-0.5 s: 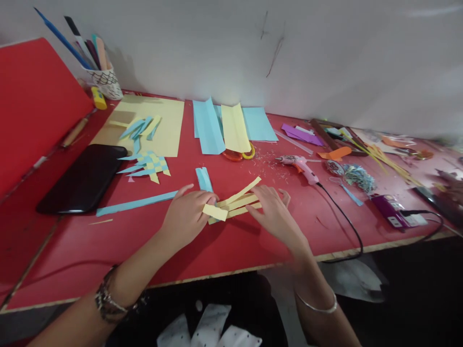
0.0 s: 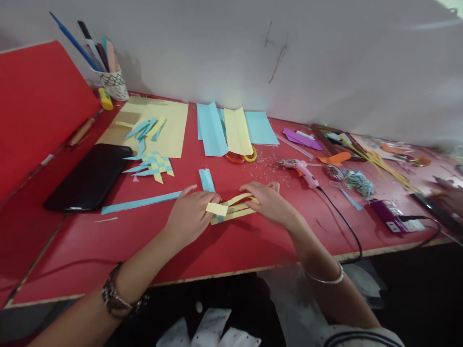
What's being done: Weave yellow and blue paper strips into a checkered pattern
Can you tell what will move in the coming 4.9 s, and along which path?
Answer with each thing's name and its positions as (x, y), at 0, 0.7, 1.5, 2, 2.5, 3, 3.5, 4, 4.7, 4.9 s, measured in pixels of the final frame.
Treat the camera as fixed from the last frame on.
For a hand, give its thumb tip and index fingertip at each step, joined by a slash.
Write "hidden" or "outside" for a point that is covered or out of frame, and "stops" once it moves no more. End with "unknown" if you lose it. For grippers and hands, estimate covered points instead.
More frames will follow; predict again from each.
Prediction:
yellow and blue paper weave with loose strip ends: (226, 209) (220, 205) (224, 210) (225, 209) (221, 209) (219, 207) (218, 215) stops
left hand: (213, 199)/(218, 207) (221, 209)/(215, 211) (211, 201)/(218, 203) (211, 201)/(220, 202) (215, 202)/(219, 207) (222, 209)/(218, 216) (214, 207)/(218, 210) stops
right hand: (249, 199)/(239, 195) (227, 200)/(206, 185) (250, 207)/(256, 195) (249, 204)/(244, 193) (224, 201)/(213, 190) (221, 202)/(206, 191) (211, 200)/(202, 194) (181, 194)/(178, 191) stops

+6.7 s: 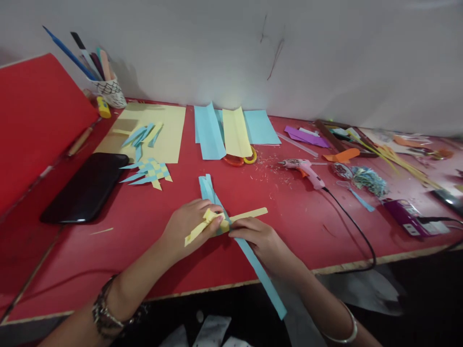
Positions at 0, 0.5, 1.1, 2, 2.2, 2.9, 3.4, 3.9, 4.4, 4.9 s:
yellow and blue paper weave with loose strip ends: (223, 223) (228, 220) (228, 221) (227, 197) stops
long blue paper strip: (238, 239) (236, 238) (235, 240) (232, 209) stops
left hand: (221, 215)/(220, 216) (217, 222)/(220, 214) (221, 232)/(222, 219) (217, 208)/(219, 202) (213, 206)/(220, 202) (204, 209)/(222, 207) (209, 211)/(223, 209) (210, 209)/(225, 208) (211, 208)/(223, 206) (212, 207)/(216, 210)
right hand: (239, 234)/(225, 240) (240, 242)/(227, 242) (243, 247)/(234, 249) (237, 206)/(234, 214) (237, 208)/(235, 215) (235, 210)/(236, 218) (247, 199)/(239, 203) (245, 203)/(240, 198) (234, 204)/(231, 200) (231, 205)/(227, 199)

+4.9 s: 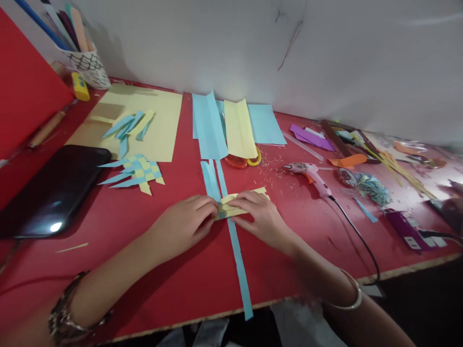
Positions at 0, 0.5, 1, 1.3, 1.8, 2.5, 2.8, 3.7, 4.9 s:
left hand: (211, 218)/(215, 220) (210, 217)/(214, 220) (211, 217)/(218, 217) (209, 219)/(220, 215) (219, 219)/(219, 215) (217, 215)/(221, 214) (218, 216)/(221, 214) (219, 214)/(217, 216) (222, 209)/(218, 213)
right hand: (232, 215)/(227, 208) (232, 215)/(230, 211) (237, 213)/(233, 207) (241, 210)/(234, 205) (239, 207)/(231, 207) (257, 204)/(264, 211) (257, 201)/(261, 213) (212, 218)/(213, 222) (235, 199)/(230, 198)

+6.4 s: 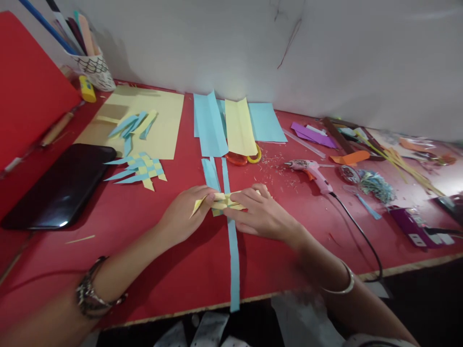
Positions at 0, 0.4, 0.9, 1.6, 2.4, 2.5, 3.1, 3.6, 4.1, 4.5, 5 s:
long blue paper strip: (231, 223) (241, 210) (227, 192) (226, 181) stops
left hand: (216, 193)/(221, 204) (217, 195)/(221, 205) (216, 194)/(221, 205) (216, 213)/(220, 206) (217, 211)/(222, 208) (217, 211)/(222, 209) (217, 212)/(222, 209) (214, 212)/(224, 209) (215, 212)/(225, 210) (213, 212)/(224, 212) (211, 216)/(225, 212)
right hand: (235, 213)/(228, 214) (235, 208)/(231, 213) (226, 202)/(233, 192) (232, 214)/(230, 203) (230, 212)/(228, 201) (230, 212)/(227, 202) (234, 210)/(232, 203) (238, 207)/(230, 198) (240, 208)/(228, 202) (245, 209)/(235, 193) (245, 200)/(238, 201)

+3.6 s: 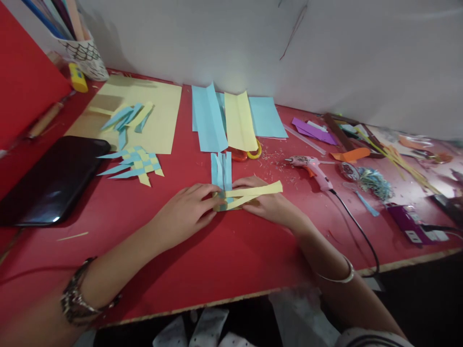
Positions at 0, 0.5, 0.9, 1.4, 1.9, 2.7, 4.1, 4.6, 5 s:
yellow and blue paper weave with loose strip ends: (229, 200) (229, 199) (228, 200) (229, 200) (228, 200) (229, 209) (234, 226) stops
long blue paper strip: (229, 176) (226, 176) (226, 177) (227, 177) (228, 177) (228, 182) (228, 199) stops
left hand: (213, 209)/(223, 205) (213, 209)/(224, 207) (212, 208)/(223, 208) (210, 213)/(224, 208) (212, 213)/(226, 212) (207, 220)/(216, 212) (230, 293)/(236, 238) stops
right hand: (237, 203)/(230, 195) (239, 204)/(227, 199) (245, 206)/(235, 189) (244, 196)/(238, 197) (236, 207)/(240, 209) (237, 217)/(226, 206) (224, 184)/(222, 171) (228, 185)/(226, 173) (229, 184)/(224, 173)

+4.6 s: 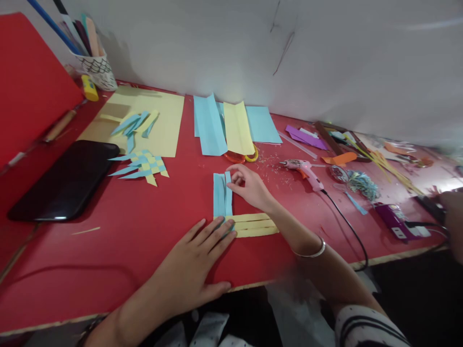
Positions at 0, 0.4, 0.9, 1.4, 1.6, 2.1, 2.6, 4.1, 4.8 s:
right hand: (228, 185)/(226, 174) (229, 184)/(224, 174) (227, 188)/(217, 174) (226, 184)/(218, 171) (227, 183)/(223, 174) (227, 184)/(226, 183) (226, 187)/(227, 187) (229, 191)/(230, 190) (230, 185)/(237, 185)

